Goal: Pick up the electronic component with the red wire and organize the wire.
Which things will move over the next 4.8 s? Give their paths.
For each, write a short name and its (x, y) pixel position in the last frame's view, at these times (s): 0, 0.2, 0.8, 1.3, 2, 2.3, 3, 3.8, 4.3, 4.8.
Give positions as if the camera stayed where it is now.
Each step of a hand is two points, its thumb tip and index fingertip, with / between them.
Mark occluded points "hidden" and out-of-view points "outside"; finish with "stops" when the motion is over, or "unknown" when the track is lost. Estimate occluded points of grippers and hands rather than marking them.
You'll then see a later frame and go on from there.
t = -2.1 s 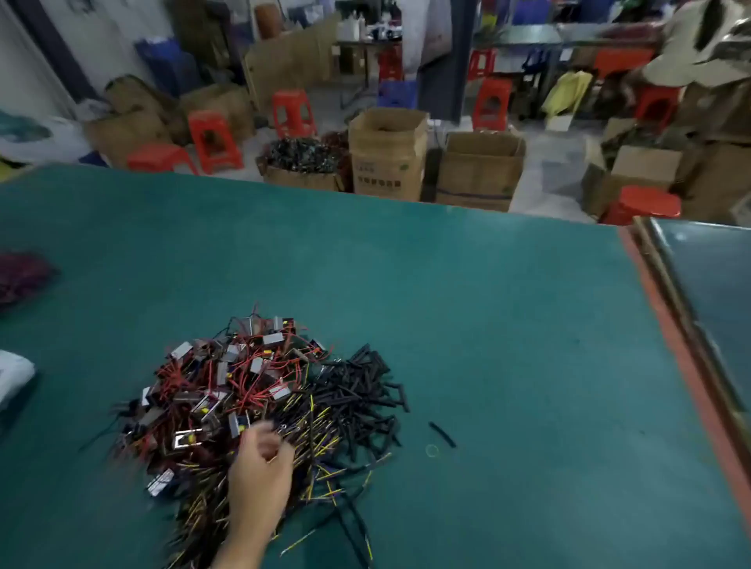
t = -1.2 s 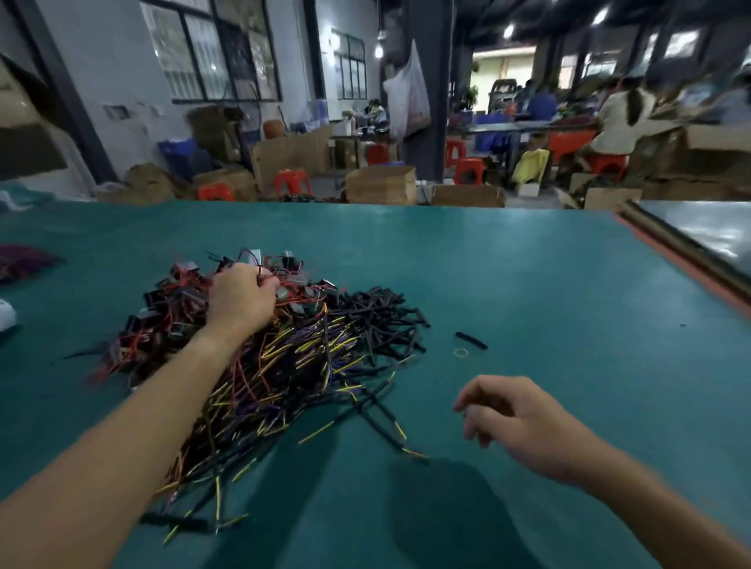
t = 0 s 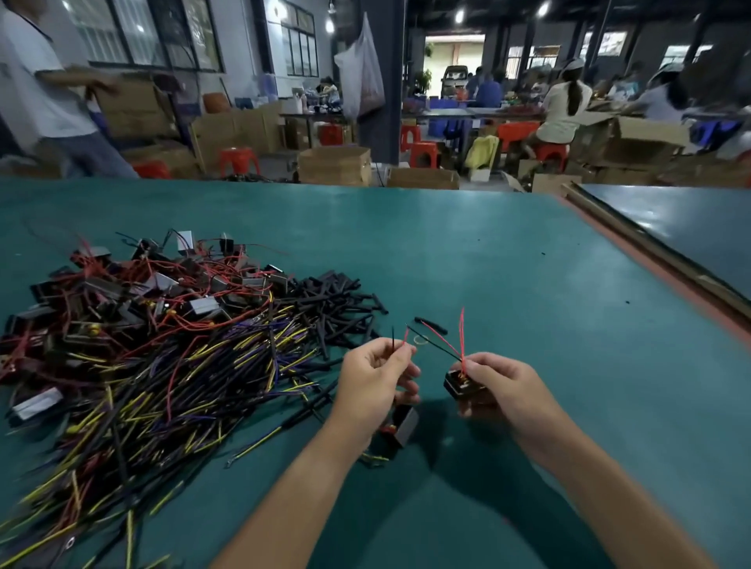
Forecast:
black component with red wires: (461, 384) (473, 406) (464, 417) (457, 426) (459, 435) (457, 434) stops
black component with red wires: (401, 425) (397, 423) (389, 455) (375, 460) (375, 465) (371, 466) (372, 468) (379, 452) stops
left hand: (405, 352)/(414, 360) (402, 359)/(410, 347) (398, 368)/(424, 333) (419, 367)/(421, 375) (421, 368)/(435, 339) (413, 363)/(430, 352) (417, 365)/(433, 356) (428, 368)/(428, 357) (425, 368)/(424, 351) (421, 367)/(422, 363)
right hand: (461, 368)/(453, 380) (470, 379)/(468, 395) (437, 387)/(442, 369) (446, 386)/(439, 385) (448, 382)/(445, 388) (451, 381)/(450, 387) (438, 392)/(448, 398) (442, 394)/(447, 400) (445, 389)/(450, 396) (445, 388)/(449, 394)

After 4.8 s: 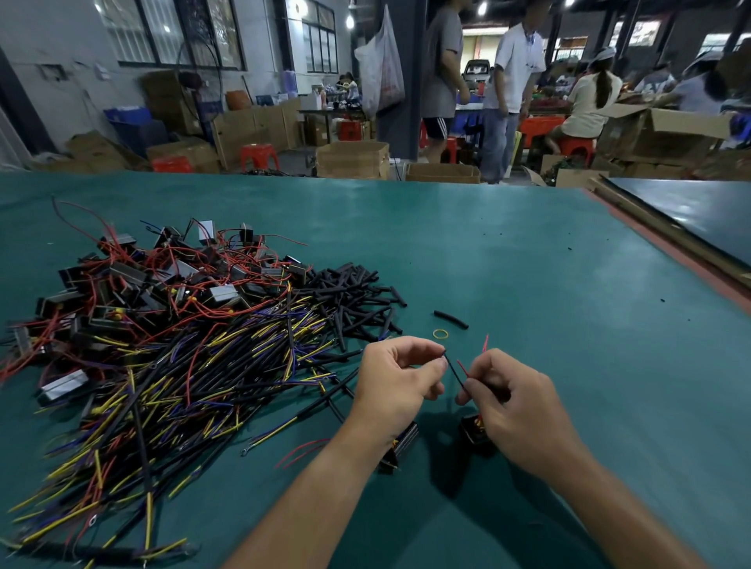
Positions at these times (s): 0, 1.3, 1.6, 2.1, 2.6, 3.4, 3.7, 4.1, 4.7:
black component with red wires: (475, 433) (475, 409) (461, 410) (459, 417) (467, 417) (458, 433) (453, 427) stops
black component with red wires: (400, 446) hidden hidden (427, 408) (431, 405) (428, 420) (426, 415) (420, 410) hidden
short black sleeve tube: (451, 319) (451, 319) (448, 308) (480, 337) (478, 355) (485, 346) (488, 332) (478, 343) (477, 328)
left hand: (443, 361)/(445, 356) (462, 367)/(451, 364) (460, 360)/(450, 362) (456, 353)/(455, 363) (452, 355)/(456, 357) (463, 358)/(451, 361) (456, 355)/(457, 349) (446, 355)/(448, 350) (457, 364)/(451, 342)
right hand: (468, 384)/(473, 390) (461, 309)/(462, 305) (462, 309)/(462, 315) (466, 341)/(465, 345) (459, 361)/(456, 371) (473, 342)/(467, 344) (484, 328)/(477, 335) (467, 342)/(463, 354) (472, 322)/(464, 332)

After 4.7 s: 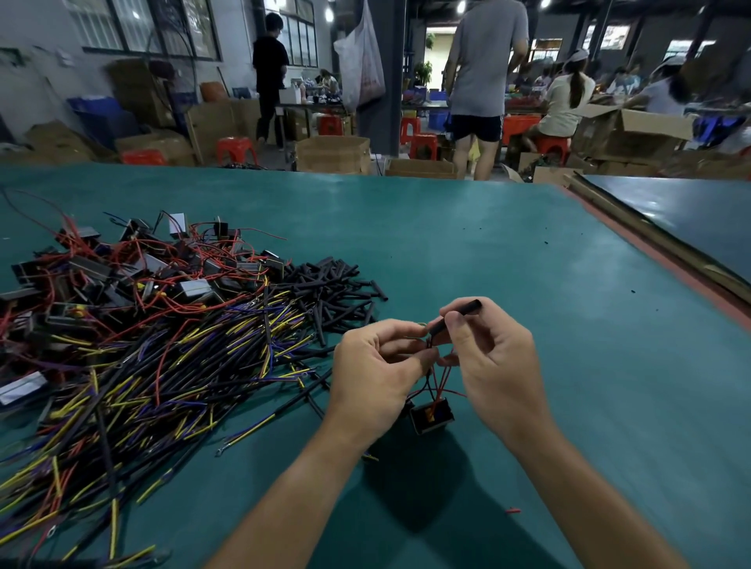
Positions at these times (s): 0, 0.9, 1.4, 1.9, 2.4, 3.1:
left hand: (436, 355)/(430, 333) (438, 360)/(421, 339) (445, 358)/(425, 339) (444, 359)/(424, 343) (441, 359)/(440, 352) (437, 359)/(438, 357)

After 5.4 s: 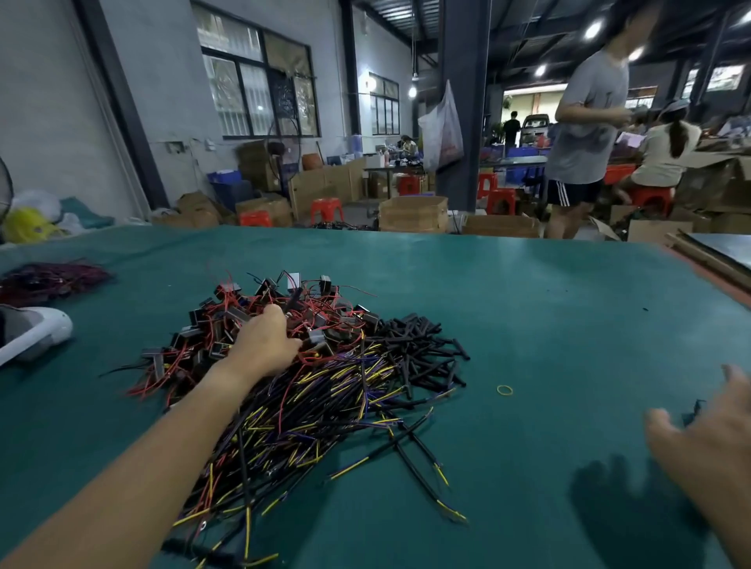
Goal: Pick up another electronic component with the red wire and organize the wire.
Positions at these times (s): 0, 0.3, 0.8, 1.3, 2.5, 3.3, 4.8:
short black sleeve tube: hidden (252, 256) (296, 220) (442, 309) (444, 378) (463, 374) (431, 362)
pair of black components with red wires: hidden (300, 303) (377, 259) (519, 374) (587, 417) (513, 444) (478, 458)
small black component with red wires: hidden hidden hidden hidden (527, 405) (521, 374) (543, 432)
left hand: (294, 341)/(275, 329) (260, 290)/(263, 285) (333, 242)/(338, 239) (471, 346)/(462, 337) (488, 396)/(459, 394) (507, 420)/(484, 385) (457, 382)/(442, 380)
right hand: (662, 427)/(734, 387) (601, 431)/(620, 396) (569, 430)/(567, 419) (519, 419)/(535, 372) (590, 383)/(565, 382) (528, 414)/(515, 395) (664, 377)/(668, 357)

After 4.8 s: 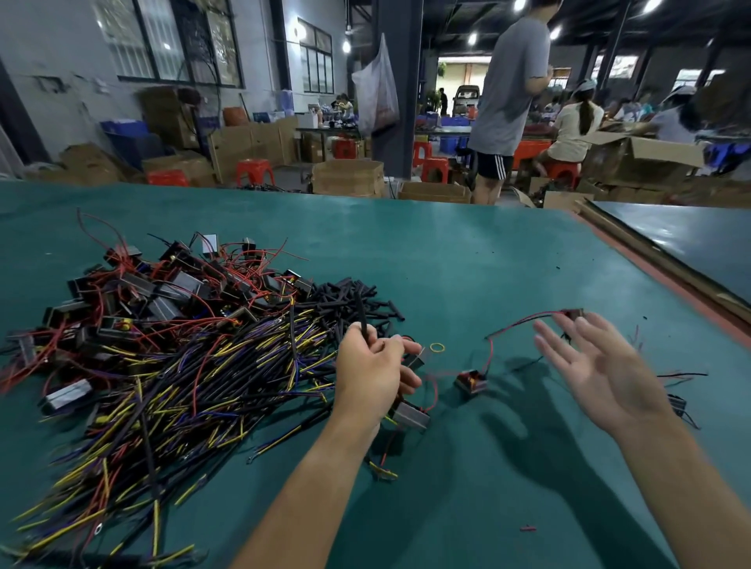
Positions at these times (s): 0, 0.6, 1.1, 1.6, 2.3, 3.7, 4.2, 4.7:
short black sleeve tube: (363, 321) (402, 323) (458, 359) (503, 344) (498, 379) (500, 369) (509, 364) (492, 377)
pair of black components with red wires: (411, 413) (428, 449) (449, 445) (461, 447) (461, 443) (477, 420) (462, 416) (461, 411)
small black component with red wires: (471, 382) (526, 345) stops
black component with red and blue wires: (574, 319) (573, 341) stops
left hand: (390, 340)/(375, 340) (444, 355)/(413, 351) (450, 388)/(461, 378) (462, 392)/(463, 379) (460, 403)/(462, 375) (456, 381)/(456, 377) (448, 374)/(448, 377) (460, 372)/(455, 373)
right hand: (574, 322)/(577, 305) (485, 385)/(493, 337) (450, 366)/(438, 368) (502, 331)/(491, 347) (458, 379)/(474, 388) (464, 367)/(478, 392) (480, 353)/(487, 371) (464, 368)/(465, 389)

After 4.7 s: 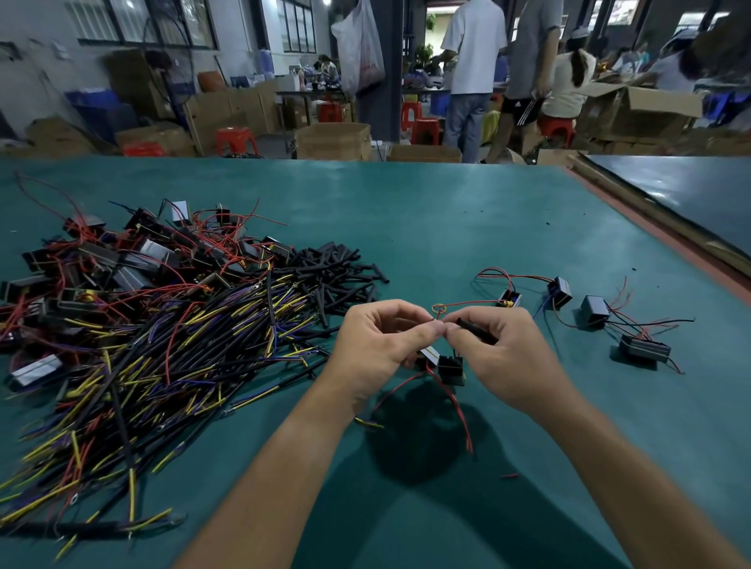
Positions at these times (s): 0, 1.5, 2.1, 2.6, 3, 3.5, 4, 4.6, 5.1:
short black sleeve tube: (474, 331) (471, 297) (463, 304) (466, 302) (468, 301) (462, 308) (464, 309) (461, 313) (469, 305)
pair of black components with red wires: (442, 366) (431, 384) (441, 391) (442, 394) (441, 395) (444, 393) (447, 392) (450, 392) (443, 385)
left hand: (441, 327)/(435, 328) (433, 325)/(443, 323) (446, 343)/(432, 335) (440, 339)/(431, 334) (439, 338)/(430, 333) (447, 348)/(434, 336) (454, 339)/(447, 333) (475, 347)/(441, 335) (444, 331)/(449, 343)
right hand: (446, 323)/(447, 344) (459, 303)/(453, 301) (456, 311)/(443, 314) (456, 312)/(453, 321) (458, 309)/(453, 319) (453, 319)/(450, 328) (457, 315)/(451, 317) (454, 321)/(447, 323) (462, 313)/(453, 317)

